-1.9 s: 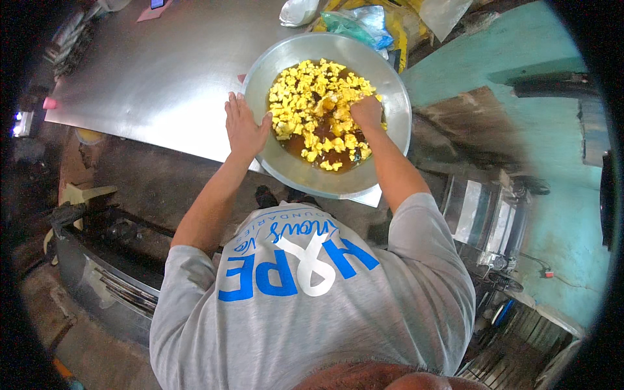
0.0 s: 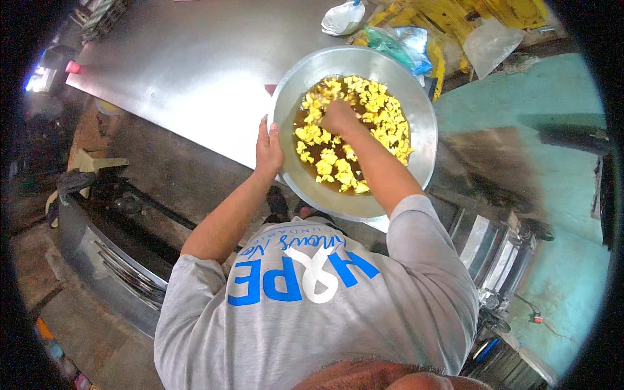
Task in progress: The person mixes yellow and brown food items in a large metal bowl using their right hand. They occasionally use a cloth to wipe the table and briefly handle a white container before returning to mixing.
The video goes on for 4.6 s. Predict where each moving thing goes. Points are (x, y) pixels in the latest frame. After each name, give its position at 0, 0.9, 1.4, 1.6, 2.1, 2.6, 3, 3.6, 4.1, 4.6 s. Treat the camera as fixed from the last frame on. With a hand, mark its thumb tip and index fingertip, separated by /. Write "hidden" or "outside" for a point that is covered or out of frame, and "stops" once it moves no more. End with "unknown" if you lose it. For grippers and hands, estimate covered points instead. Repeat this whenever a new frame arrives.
left hand: (275, 126)/(268, 117) (281, 121)/(275, 111) (279, 120)/(277, 116) stops
right hand: (325, 122)/(332, 118) (358, 137)/(362, 137) (344, 111)/(346, 112) (364, 113)/(368, 117) (366, 124)/(367, 128) (352, 133)/(356, 139) (332, 153)/(336, 151) (340, 118)/(343, 117) (353, 151)/(359, 152) (379, 128)/(384, 128)

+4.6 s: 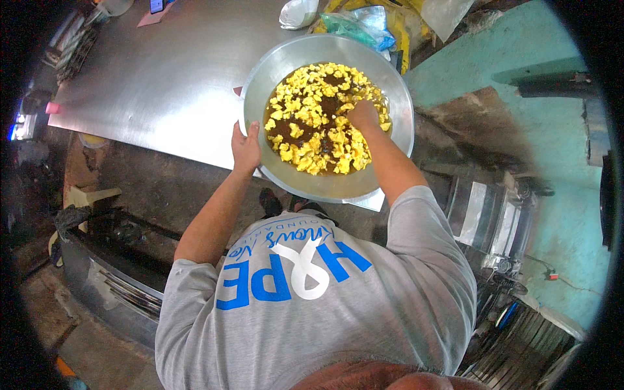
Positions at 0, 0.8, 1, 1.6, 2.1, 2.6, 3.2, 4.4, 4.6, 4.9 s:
right hand: (354, 114)/(359, 114) (344, 147)/(351, 146) (348, 136)/(352, 138) (337, 109)/(342, 114) (331, 111)/(336, 113) (337, 130)/(342, 130) (332, 133)/(336, 135) (314, 106)/(319, 107) (311, 123)/(320, 121) (323, 141)/(325, 138)

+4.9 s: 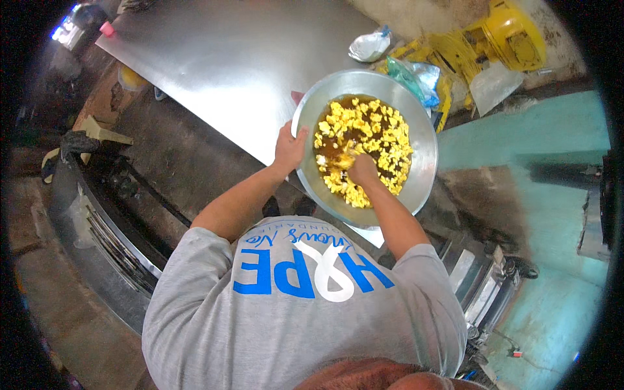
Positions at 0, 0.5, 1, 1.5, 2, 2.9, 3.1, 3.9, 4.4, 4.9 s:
gray cloth rag: (77, 143) (77, 143) (77, 143) (77, 143) (78, 150) (161, 119) (262, 101) (327, 124) (311, 86) (314, 108)
left hand: (306, 128)/(302, 124) (310, 130)/(302, 123) (311, 134)/(301, 125) (176, 147)/(164, 145) (77, 153)/(68, 155) (139, 102)/(140, 104) (267, 72)/(263, 69) (375, 129)/(381, 109) (351, 83)/(344, 65) (359, 109)/(353, 89)
right hand: (353, 167)/(355, 165) (363, 182)/(367, 182) (370, 165)/(375, 163) (365, 154)/(368, 153) (369, 140)/(374, 143) (427, 165)/(431, 173) (457, 166)/(458, 172) (443, 159)/(442, 156) (447, 174)/(449, 174) (421, 164)/(422, 166)

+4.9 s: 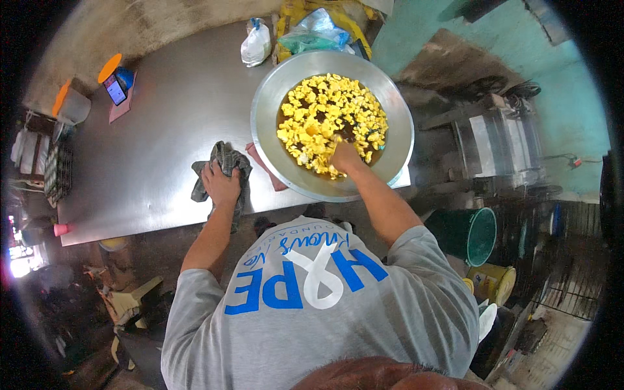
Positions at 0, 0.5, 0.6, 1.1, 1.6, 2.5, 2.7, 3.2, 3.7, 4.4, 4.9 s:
gray cloth rag: (222, 173) (243, 153) (241, 149) (230, 152) (155, 226) (91, 232) (103, 248) (133, 282) (154, 197) (178, 163) (182, 161)
left hand: (234, 170)/(215, 159) (238, 169)/(217, 162) (237, 171)/(216, 163) (236, 166)/(218, 159) (117, 248)/(121, 242) (85, 246)/(84, 248) (151, 257)/(153, 259) (120, 293)/(123, 291) (144, 205)/(134, 201) (221, 175)/(209, 172) (220, 174)/(207, 170)
right hand: (335, 155)/(340, 153) (303, 145)/(306, 138) (305, 144)/(309, 142) (332, 130)/(340, 131) (345, 126)/(351, 125) (330, 136)/(343, 139) (340, 147)/(350, 146) (351, 138)/(359, 137) (336, 135)/(341, 133) (340, 125)/(345, 130) (341, 138)/(347, 138)

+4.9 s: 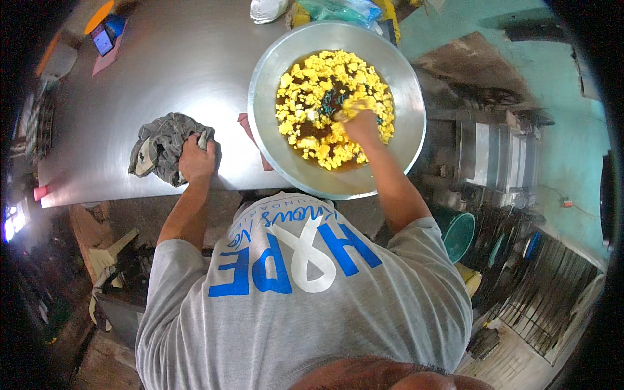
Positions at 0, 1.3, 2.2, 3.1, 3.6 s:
right hand: (349, 123)/(356, 125) (355, 146)/(358, 143) (348, 88)/(355, 92) (343, 137)/(345, 136) (353, 159)/(357, 156)

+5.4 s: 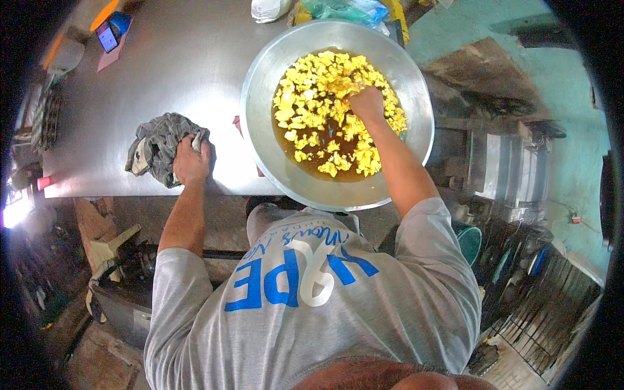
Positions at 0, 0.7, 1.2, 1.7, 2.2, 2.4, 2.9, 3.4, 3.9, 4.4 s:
right hand: (349, 97)/(358, 102) (332, 106)/(333, 107) (330, 109)/(335, 106) (319, 114)/(321, 101) (320, 115)/(327, 109) (364, 90)/(382, 87) (366, 101)/(372, 109) (354, 123)/(364, 123) (342, 129)/(352, 133) (335, 118)/(344, 120)

